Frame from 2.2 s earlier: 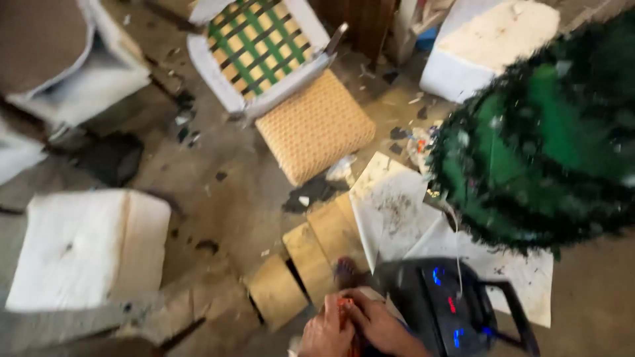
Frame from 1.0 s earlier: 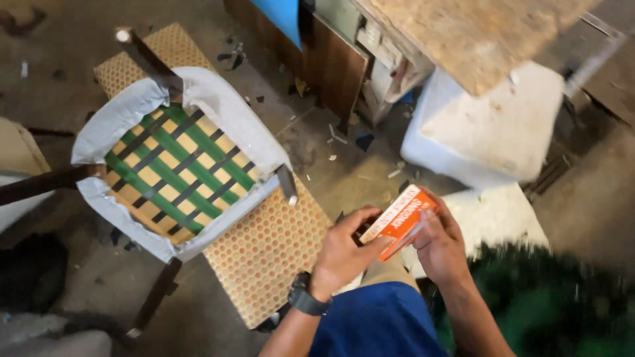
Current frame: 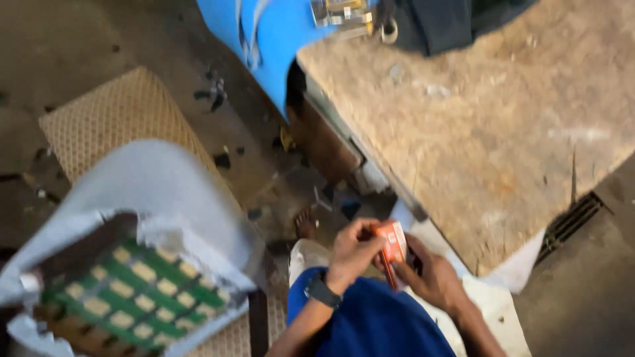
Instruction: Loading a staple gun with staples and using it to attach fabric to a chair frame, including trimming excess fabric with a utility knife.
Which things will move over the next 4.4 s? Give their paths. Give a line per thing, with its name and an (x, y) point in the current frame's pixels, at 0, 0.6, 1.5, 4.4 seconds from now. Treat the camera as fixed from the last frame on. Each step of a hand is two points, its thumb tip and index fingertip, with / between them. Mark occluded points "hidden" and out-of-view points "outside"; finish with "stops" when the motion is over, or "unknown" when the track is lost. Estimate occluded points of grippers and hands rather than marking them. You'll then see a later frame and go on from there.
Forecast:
orange staple box: (391, 248) (402, 164) (405, 116) hidden
left hand: (381, 239)/(382, 226) (408, 152)/(403, 152) (403, 118)/(396, 125) unknown
right hand: (396, 264)/(402, 233) (406, 177)/(405, 149) (400, 131)/(412, 113) unknown

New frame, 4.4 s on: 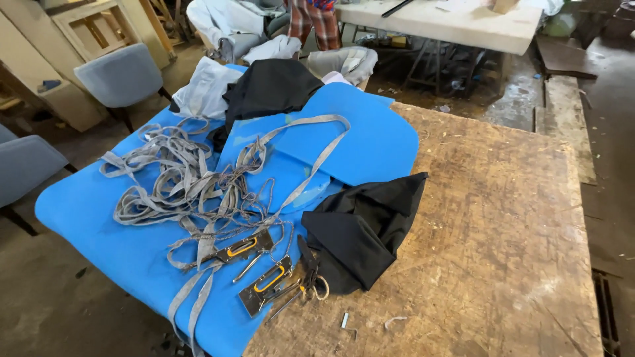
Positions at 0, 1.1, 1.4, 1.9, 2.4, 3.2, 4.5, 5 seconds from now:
orange staple box: hidden hidden outside (452, 304) (463, 201) stops
orange staple box: hidden hidden hidden hidden hidden (436, 183) outside outside
long strip of staples: hidden hidden hidden hidden hidden hidden (348, 344) (314, 335)

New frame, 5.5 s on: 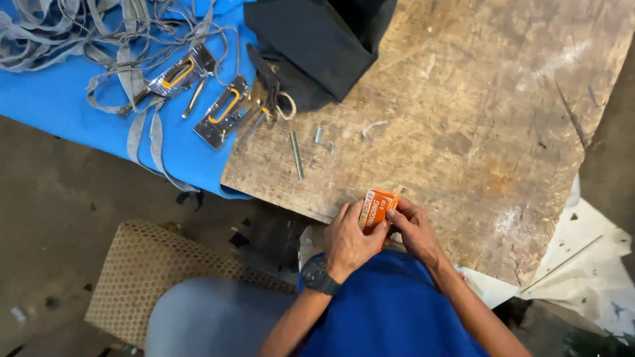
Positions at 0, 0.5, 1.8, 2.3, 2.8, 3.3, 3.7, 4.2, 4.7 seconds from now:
orange staple box: (378, 211) (404, 226) (414, 200) (412, 172) stops
chrome and yellow staple gun: (222, 112) (222, 112) (222, 112) (222, 112) (222, 112) (220, 110) (203, 105) (346, 191) (468, 217)
left hand: (384, 225)/(367, 202) (416, 231)/(398, 208) (375, 198)/(365, 172) (366, 182)/(350, 171) (230, 151)/(217, 143) (219, 200)/(213, 192) (204, 195)/(205, 187) (302, 233)/(304, 225) (379, 309)/(366, 317)
right hand: (386, 210)/(380, 198) (411, 217)/(402, 207) (421, 184)/(412, 168) (459, 171)/(455, 167) (377, 210)/(371, 208) (237, 133)/(221, 121) (209, 119)/(218, 112) (391, 172)/(371, 201) (492, 192)/(472, 210)

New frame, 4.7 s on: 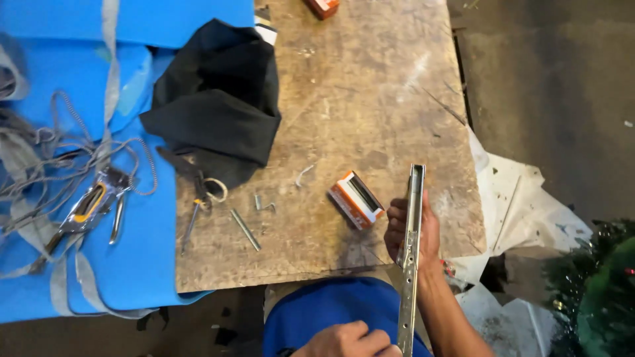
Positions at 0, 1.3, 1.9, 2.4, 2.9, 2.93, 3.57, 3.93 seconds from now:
chrome and yellow staple gun: (414, 223) (439, 214) (431, 207) (456, 235) (469, 208) (470, 207) (504, 181) (495, 179)
long strip of staples: (245, 229) (245, 229) (245, 229) (246, 232) (251, 223) (246, 216) (250, 232) (250, 232)
short strip of staples: (258, 201) (377, 212) hidden hidden hidden hidden hidden hidden
left hand: (384, 345)/outside (371, 214)/(374, 211) (428, 205)/(424, 201) (265, 257)/(269, 254) (270, 228)/(259, 220) (280, 224)/(271, 214) (369, 208)/(360, 196) (367, 211)/(355, 203)
right hand: (422, 191)/(415, 213) (462, 186)/(436, 211) (448, 193)/(418, 198) (472, 200)/(463, 210) (490, 191)/(469, 206) (493, 189)/(469, 207) (512, 174)/(486, 196) (503, 171)/(479, 192)

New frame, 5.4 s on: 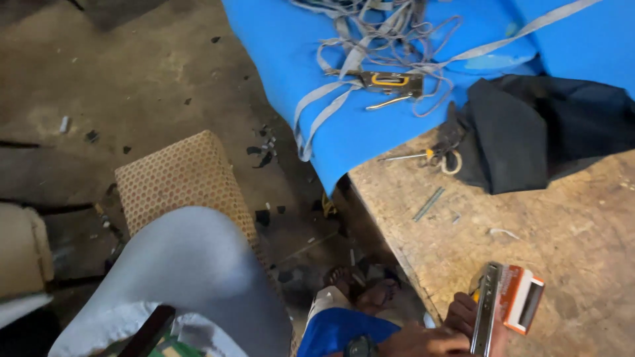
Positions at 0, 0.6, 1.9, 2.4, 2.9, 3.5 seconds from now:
chrome and yellow staple gun: (486, 307) (492, 254) (490, 271) stops
chrome and yellow staple gun: (391, 83) (391, 83) (552, 148) hidden hidden hidden
long grey fabric strip: (486, 48) (486, 48) (491, 45) (486, 46) (483, 53) (472, 59)
left hand: outside/(490, 353) (376, 216)/(378, 207) (322, 92)/(321, 95) (334, 127)/(328, 125) (349, 118)/(344, 115) (356, 54)/(360, 19)

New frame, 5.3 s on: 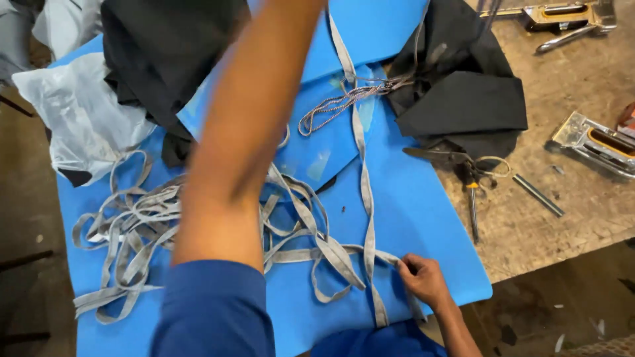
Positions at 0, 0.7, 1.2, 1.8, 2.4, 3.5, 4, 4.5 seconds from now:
striped braided cord: (357, 97) (455, 79) (453, 65) stops
long grey fabric strip: (363, 178) (369, 185) (364, 183) (363, 216) (336, 256) (377, 193) (392, 177) (360, 204)
large dark scissors: (464, 164) (464, 164) (464, 164) (464, 164) (464, 164) (464, 164) (463, 164) (477, 190)
left hand: (383, 11)/outside (434, 25)/outside (298, 243)/(297, 240) (335, 283)/(330, 257) (344, 351)/outside (349, 297)/(350, 309) (388, 289)/(383, 303) (375, 286)/(380, 293)
right hand: (400, 263)/(407, 275) (404, 263)/(415, 275) (405, 258)/(414, 271) (372, 306)/(382, 297) outside/(367, 328) (538, 225)/(531, 235) (496, 187)/(497, 169) (494, 212)/(511, 221)

